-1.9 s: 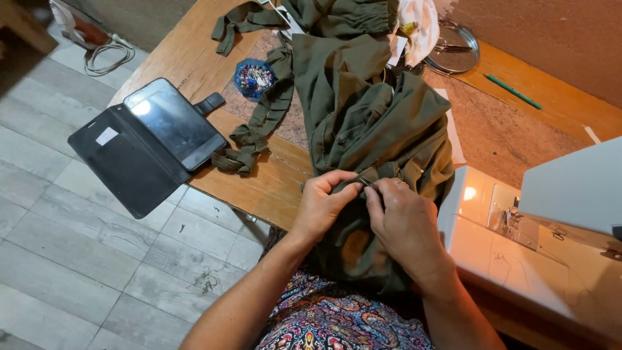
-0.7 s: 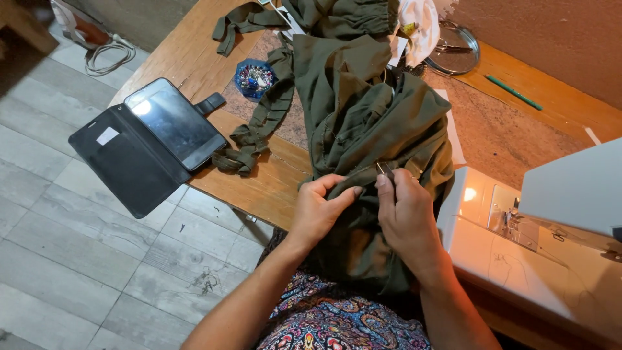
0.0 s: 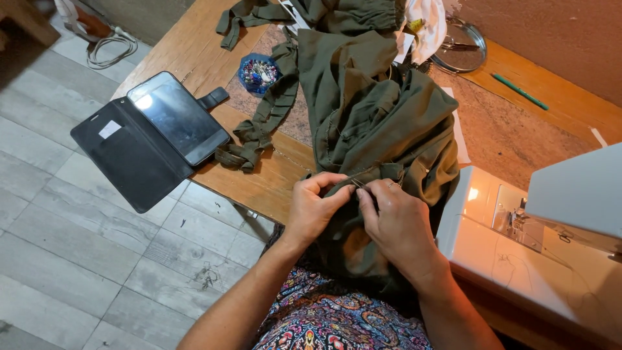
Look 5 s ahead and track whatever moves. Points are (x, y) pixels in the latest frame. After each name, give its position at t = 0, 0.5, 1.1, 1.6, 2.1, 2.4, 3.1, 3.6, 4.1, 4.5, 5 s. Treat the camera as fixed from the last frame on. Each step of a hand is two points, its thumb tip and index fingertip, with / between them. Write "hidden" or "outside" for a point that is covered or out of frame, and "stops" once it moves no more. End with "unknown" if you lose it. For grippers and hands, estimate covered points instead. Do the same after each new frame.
small metal thread snips: (362, 187) (361, 187) (360, 186) (360, 185) (384, 170) (372, 186) (353, 194) (353, 194) (372, 201) (440, 190) (371, 192)
left hand: (354, 187)/(351, 180) (353, 188)/(352, 180) (353, 188)/(352, 181) (352, 188)/(351, 181) (355, 192)/(354, 184) (348, 197)/(344, 186) (348, 197)/(346, 187) (346, 196)/(345, 189) (348, 196)/(348, 186) (359, 200)/(355, 184) (360, 194)/(360, 183)
right hand: (358, 191)/(365, 191) (358, 191)/(364, 192) (359, 190)/(364, 190) (357, 190)/(364, 190) (380, 173)/(381, 177) (367, 189)/(371, 191) (351, 200)/(358, 200) (350, 199)/(358, 198) (350, 189)/(364, 210) (417, 178)/(428, 175) (370, 194)/(374, 193)

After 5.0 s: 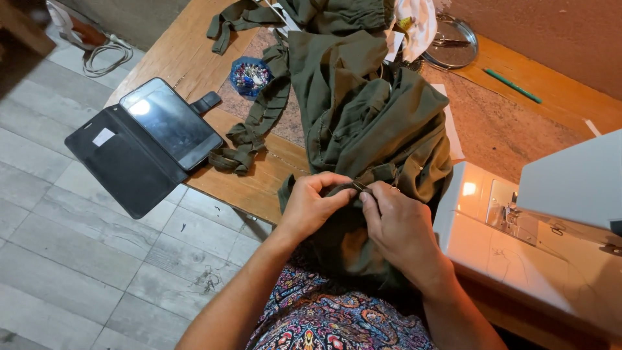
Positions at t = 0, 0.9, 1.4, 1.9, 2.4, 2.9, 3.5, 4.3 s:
right hand: (363, 192)/(366, 191) (357, 194)/(362, 193) (357, 195)/(361, 194) (358, 192)/(360, 196) (363, 187)/(364, 213) (373, 193)/(372, 192) (363, 188)/(365, 188) (363, 189)/(366, 191)

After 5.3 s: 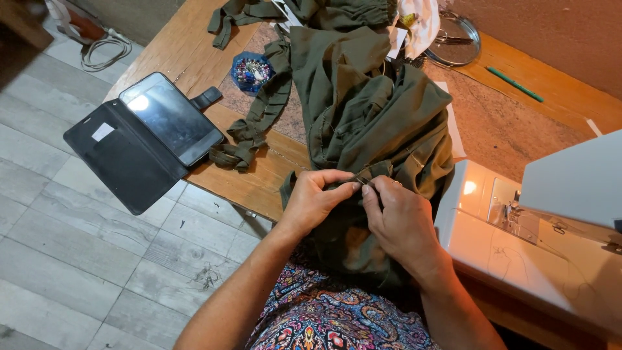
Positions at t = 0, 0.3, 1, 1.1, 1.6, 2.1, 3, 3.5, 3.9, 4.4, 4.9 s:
small metal thread snips: (365, 183) (375, 189) (414, 189) (413, 189) (377, 182) (375, 178) (387, 188) (366, 245) (399, 190) (398, 179) (398, 178)
left hand: (359, 185)/(356, 173) (354, 185)/(355, 174) (357, 189)/(354, 172) (365, 190)/(357, 168) (365, 183)/(362, 172) (364, 181)/(364, 169) (365, 182)/(368, 171) (365, 182)/(364, 171) (389, 176)/(383, 162) stops
right hand: (363, 187)/(370, 192) (359, 184)/(373, 191) (384, 199)/(408, 194) (395, 195)/(409, 193) (375, 187)/(380, 189) (372, 183)/(379, 185) (369, 173)/(380, 191) (338, 251)/(365, 249) (393, 194)/(399, 192) (397, 181)/(401, 186) (398, 181)/(401, 187)

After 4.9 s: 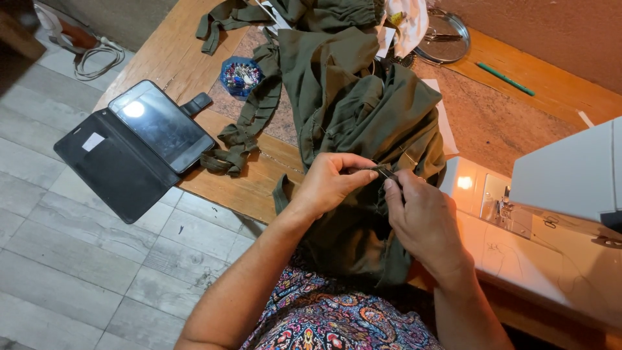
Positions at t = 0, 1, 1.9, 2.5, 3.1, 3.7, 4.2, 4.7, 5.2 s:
small metal thread snips: (388, 176) (387, 175) (389, 231) (411, 183) (409, 185) (370, 221) (371, 233) (426, 194) (430, 174)
left hand: (375, 175)/(377, 163) (374, 171)/(377, 162) (369, 170)/(374, 161) (373, 177)/(380, 165) (374, 175)/(377, 166) (375, 174)/(377, 172) (375, 174)/(377, 172) (385, 219)/(391, 210) (356, 170)/(352, 166)
right hand: (388, 180)/(392, 185) (388, 179)/(392, 183) (353, 227)/(375, 236) (376, 182)/(386, 172) (388, 181)/(385, 176) (355, 223)/(353, 209) (351, 234)/(343, 223) (402, 202)/(389, 202) outside

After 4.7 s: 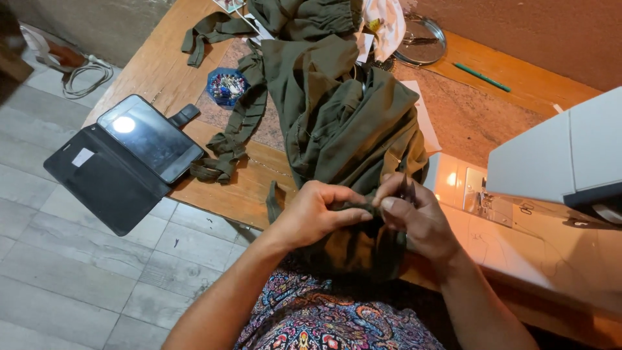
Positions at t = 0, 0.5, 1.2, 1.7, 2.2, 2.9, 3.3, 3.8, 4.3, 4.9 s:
small metal thread snips: (407, 190) (410, 170) (413, 146) (407, 152) (420, 157) (397, 198) (327, 221) (316, 220) stops
left hand: (370, 216)/(375, 207) (340, 171)/(337, 167) (334, 159)/(343, 173) (294, 230)/(304, 204) (304, 230)/(312, 209) (306, 226)/(302, 197) (305, 221)/(298, 196) stops
right hand: (385, 198)/(373, 199) (334, 347)/(337, 349) (381, 154)/(383, 146) (364, 164)/(384, 129) (406, 157)/(402, 138) (369, 197)/(375, 182) (320, 228)/(312, 221) (313, 227)/(318, 238) stops

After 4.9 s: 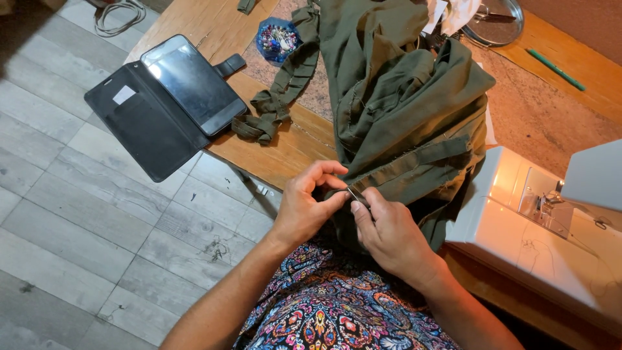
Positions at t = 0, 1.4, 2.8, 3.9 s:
small metal thread snips: (359, 197) (376, 191) (374, 191) (372, 187)
left hand: (348, 197)/(347, 172) (365, 190)/(365, 169) (364, 188)/(366, 170) (360, 188)/(362, 169)
right hand: (355, 204)/(358, 214) (373, 196)/(376, 210) (369, 195)/(373, 203) (369, 193)/(373, 200)

